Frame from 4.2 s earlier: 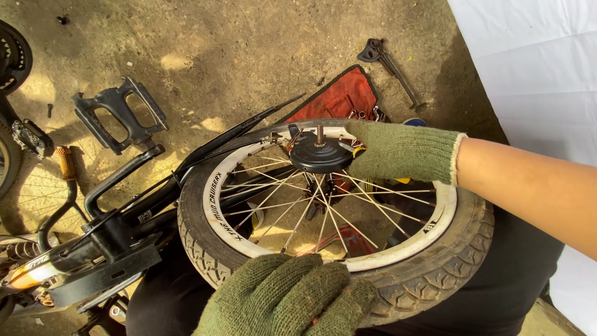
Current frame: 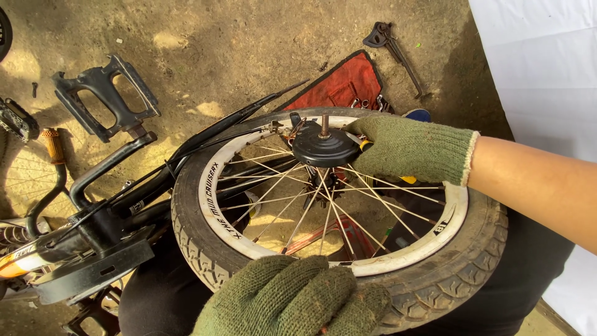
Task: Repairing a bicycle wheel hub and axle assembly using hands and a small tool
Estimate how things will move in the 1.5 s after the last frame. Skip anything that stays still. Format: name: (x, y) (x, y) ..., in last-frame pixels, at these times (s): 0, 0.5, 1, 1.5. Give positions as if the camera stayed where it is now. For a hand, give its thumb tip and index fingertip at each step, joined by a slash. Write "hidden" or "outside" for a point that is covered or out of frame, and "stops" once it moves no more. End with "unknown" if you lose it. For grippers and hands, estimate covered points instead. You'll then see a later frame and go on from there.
yellow-handled pliers: (376, 154) (385, 151) (381, 153) (387, 139)
right hand: (356, 168)/(347, 140) (361, 172)/(341, 127) (359, 174)/(339, 129) (369, 143)/(352, 118)

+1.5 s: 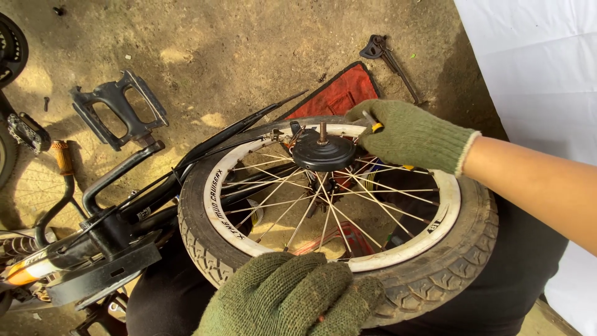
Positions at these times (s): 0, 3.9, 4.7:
small bicycle wheel with white rim and black hub: (333, 209) (310, 219) (321, 223)
yellow-handled pliers: (385, 140) (367, 133) (377, 76)
left hand: (347, 307)/(369, 290) (332, 310)/(354, 292) (337, 316)/(360, 295)
right hand: (368, 144)/(351, 120) (345, 141)/(335, 136) (348, 81)/(348, 72)

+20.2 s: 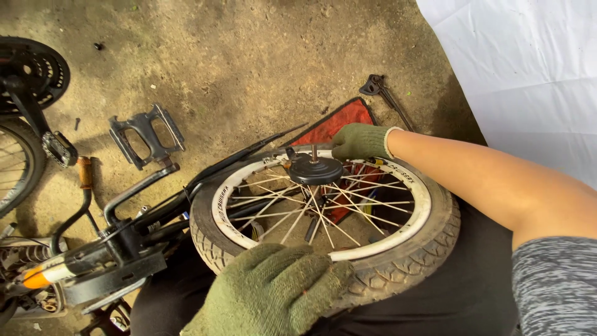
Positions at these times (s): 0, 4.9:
right hand: (334, 155)/(336, 158) (343, 162)/(345, 164)

